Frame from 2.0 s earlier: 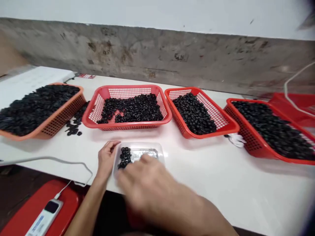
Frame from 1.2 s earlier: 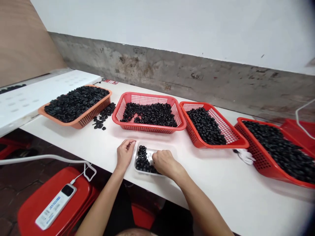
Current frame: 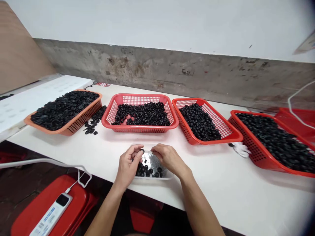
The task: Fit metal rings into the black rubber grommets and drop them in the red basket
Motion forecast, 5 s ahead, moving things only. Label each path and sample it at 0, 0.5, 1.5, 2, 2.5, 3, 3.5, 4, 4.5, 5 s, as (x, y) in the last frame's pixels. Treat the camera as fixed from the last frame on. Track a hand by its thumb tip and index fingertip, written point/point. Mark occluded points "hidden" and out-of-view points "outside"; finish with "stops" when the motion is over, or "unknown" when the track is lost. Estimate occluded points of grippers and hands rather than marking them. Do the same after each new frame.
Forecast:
right hand: (155, 151)/(150, 152) (150, 156)/(148, 157) (147, 157)/(145, 156) (147, 156)/(144, 157) (147, 154)/(146, 157) (143, 152)/(146, 155) (144, 147)/(147, 155) (148, 145)/(152, 151) stops

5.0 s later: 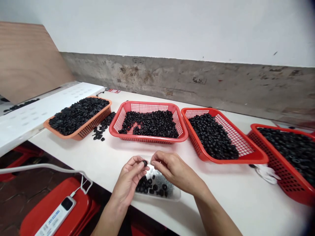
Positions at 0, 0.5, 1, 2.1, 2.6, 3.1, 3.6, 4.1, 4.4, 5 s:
black rubber grommet: (145, 163) (150, 170) (149, 171) (144, 168) (146, 167) (146, 167) (145, 166) (143, 167) (141, 166) (144, 170)
small metal ring: (151, 163) (152, 170) (151, 171) hidden hidden hidden hidden hidden hidden hidden
left hand: (144, 162)/(143, 160) (150, 170)/(149, 160) (151, 171)/(149, 162) (145, 165)/(146, 165) (147, 166)/(148, 163) (146, 166)/(147, 160) (144, 164)/(143, 155) (142, 163)/(146, 166) (144, 164)/(147, 164) (143, 169)/(146, 165)
right hand: (152, 161)/(155, 168) (151, 170)/(153, 169) (150, 174)/(151, 170) (155, 168)/(155, 168) (149, 167)/(144, 165) (152, 162)/(148, 162) (147, 168)/(142, 162) (144, 167)/(141, 162) (141, 170)/(142, 164) (141, 171)/(142, 162)

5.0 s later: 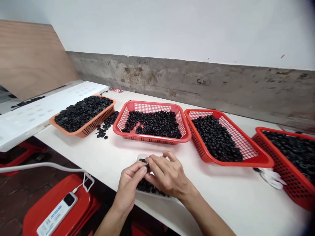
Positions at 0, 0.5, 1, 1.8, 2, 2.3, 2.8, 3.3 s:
left hand: (146, 167)/(150, 163) (145, 166)/(150, 161) (145, 162)/(150, 164) (148, 167)/(154, 174) (144, 167)/(150, 173) (148, 170)/(153, 161) (147, 164)/(152, 163) (147, 166)/(153, 167)
right hand: (145, 169)/(146, 160) (142, 170)/(143, 161) (143, 167)/(142, 158) (146, 173)/(142, 167) (146, 171)/(142, 166) (146, 171)/(141, 165) (145, 169)/(143, 160) (143, 171)/(141, 163)

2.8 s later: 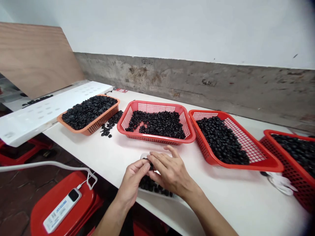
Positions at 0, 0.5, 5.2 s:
left hand: (151, 163)/(156, 162) (151, 164)/(157, 166) (132, 194)/(134, 192)
right hand: (149, 167)/(147, 158) (147, 170)/(145, 162) (199, 215)/(202, 208)

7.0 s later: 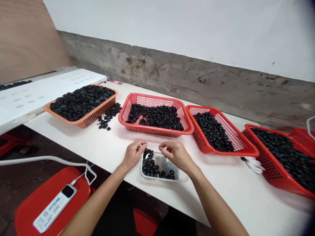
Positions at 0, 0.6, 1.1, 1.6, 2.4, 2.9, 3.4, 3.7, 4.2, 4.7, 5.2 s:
black rubber grommet: hidden hidden hidden hidden hidden (165, 153) (167, 155) (165, 152) (163, 149) (161, 148) (163, 150)
left hand: (145, 145)/(148, 145) (153, 151)/(153, 155) (156, 156)/(153, 160) (154, 156)/(153, 157) (150, 155)/(156, 159) (163, 155)/(169, 145) (168, 155)/(174, 146) (168, 155)/(173, 145) (165, 151)/(163, 143) (162, 147)/(160, 146) (163, 149)/(163, 149)
right hand: (161, 149)/(158, 152) (176, 146)/(175, 154) (174, 146)/(175, 154) (174, 146)/(174, 155) (173, 146)/(172, 154) (171, 150)/(174, 161) (168, 153)/(175, 161) (167, 155)/(173, 157) (173, 153)/(164, 148) (165, 156)/(159, 157) (159, 156)/(159, 161)

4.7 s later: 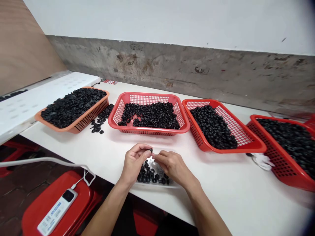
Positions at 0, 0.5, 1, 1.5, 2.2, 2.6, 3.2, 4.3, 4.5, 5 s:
black rubber grommet: (151, 151) (153, 153) (156, 154) (184, 121) (169, 129) (169, 130) (163, 134) (161, 133) (161, 133) (162, 135)
left hand: (151, 150)/(150, 149) (153, 152)/(153, 152) (156, 152)/(156, 153) (186, 121)/(186, 122) (169, 129)/(170, 130) (168, 132)/(170, 130) (162, 135)/(162, 126) (161, 133)/(158, 125) (161, 132)/(159, 125) (163, 135)/(166, 133)
right hand: (158, 158)/(152, 159) (153, 157)/(153, 163) (161, 151)/(160, 152) (186, 121)/(181, 120) (172, 128)/(166, 126) (174, 128)/(168, 128) (170, 132)/(161, 129) (161, 138)/(155, 127) (161, 137)/(155, 126) (165, 132)/(158, 130)

